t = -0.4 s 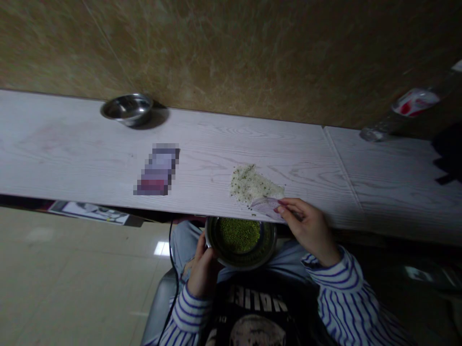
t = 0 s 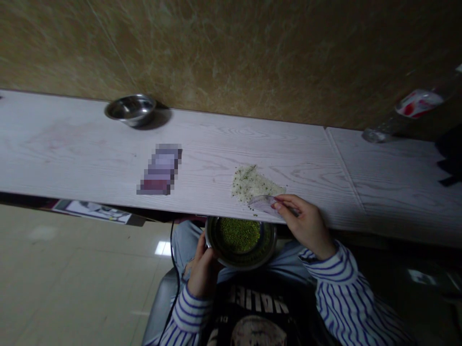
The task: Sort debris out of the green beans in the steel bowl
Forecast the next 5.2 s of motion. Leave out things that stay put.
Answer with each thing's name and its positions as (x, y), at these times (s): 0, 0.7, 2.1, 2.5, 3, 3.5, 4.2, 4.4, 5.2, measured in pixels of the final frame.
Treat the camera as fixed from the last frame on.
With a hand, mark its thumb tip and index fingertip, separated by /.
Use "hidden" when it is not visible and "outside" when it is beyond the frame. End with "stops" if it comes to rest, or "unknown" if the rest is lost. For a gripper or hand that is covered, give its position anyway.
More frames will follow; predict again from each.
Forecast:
clear plastic protractor: (264, 204) (260, 208) (267, 181) (256, 187) (258, 199) (250, 206) (260, 201) (264, 201) (276, 209)
right hand: (275, 204)/(272, 199) (271, 206)/(267, 203) (275, 182)/(273, 179) (266, 187)/(262, 183) (271, 199)/(267, 196) (264, 205)/(258, 202) (272, 200)/(268, 197) (274, 203)/(270, 198) (288, 209)/(284, 206)

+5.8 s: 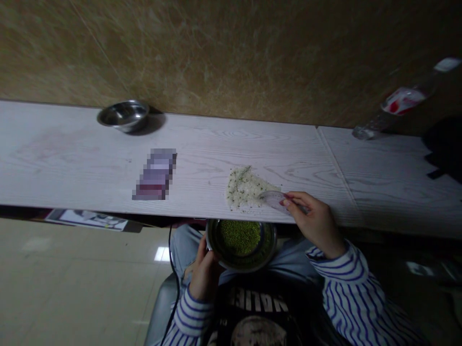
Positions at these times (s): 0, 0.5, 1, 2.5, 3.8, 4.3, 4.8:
clear plastic protractor: (275, 200) (278, 207) (276, 211) (273, 208) (267, 209) (266, 208) (261, 209)
right hand: (283, 201)/(281, 196) (290, 208)/(287, 204) (289, 213)/(287, 209) (283, 210)/(281, 208) (279, 210)/(276, 206) (277, 209)/(275, 206) (274, 210)/(271, 205)

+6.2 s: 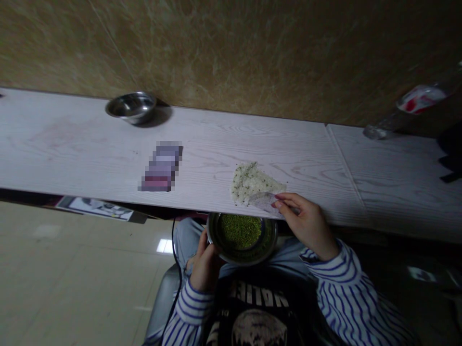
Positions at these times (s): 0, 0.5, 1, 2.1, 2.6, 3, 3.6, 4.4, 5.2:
clear plastic protractor: (264, 202) (263, 203) (260, 206) (262, 199) (260, 191) (263, 197) (262, 202) stops
right hand: (277, 203)/(273, 198) (275, 205)/(272, 200) (272, 206)/(269, 201) (273, 201)/(270, 196) (271, 192)/(267, 187) (275, 199)/(271, 194) (273, 202)/(270, 197) stops

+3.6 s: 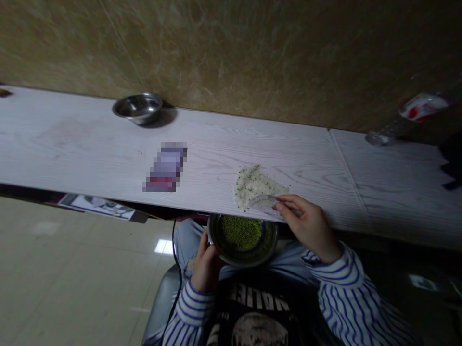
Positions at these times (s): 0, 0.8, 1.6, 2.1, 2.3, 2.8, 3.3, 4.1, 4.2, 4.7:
clear plastic protractor: (265, 205) (267, 208) (264, 206) (260, 207) (259, 208) (259, 208) (255, 210) (254, 206) stops
right hand: (276, 205)/(273, 200) (277, 209)/(275, 205) (275, 208)/(272, 203) (272, 208)/(269, 203) (272, 209)/(268, 203) (270, 210)/(267, 205) (267, 210)/(264, 206) (267, 208)/(264, 203) (267, 207)/(264, 202) (263, 205)/(260, 201)

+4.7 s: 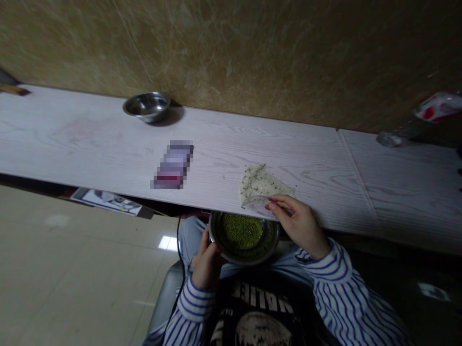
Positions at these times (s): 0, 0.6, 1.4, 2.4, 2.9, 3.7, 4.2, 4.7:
clear plastic protractor: (258, 205) (256, 206) (259, 199) (271, 184) (265, 190) (266, 200) (267, 205) (270, 205)
right hand: (269, 205)/(265, 200) (268, 206)/(264, 202) (270, 201)/(265, 197) (280, 183)/(278, 179) (276, 193)/(272, 189) (277, 201)/(273, 196) (277, 205)/(275, 201) (280, 205)/(278, 202)

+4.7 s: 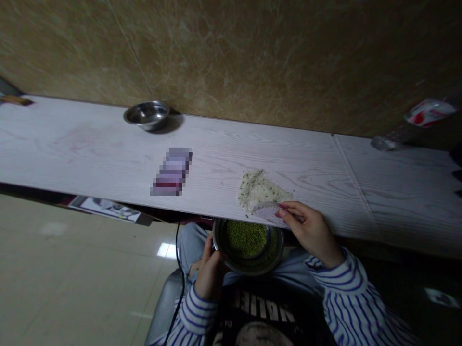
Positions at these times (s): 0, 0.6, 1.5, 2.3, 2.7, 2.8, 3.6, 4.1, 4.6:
clear plastic protractor: (268, 210) (268, 213) (260, 213) (260, 209) (263, 204) (262, 204) (261, 207) (256, 210) (255, 209)
right hand: (278, 211)/(276, 207) (279, 215)/(277, 210) (271, 213)/(268, 209) (269, 212)/(267, 207) (274, 207)/(272, 203) (272, 207)/(270, 203) (270, 208)/(268, 204) (267, 209)/(265, 205) (266, 209)/(264, 205)

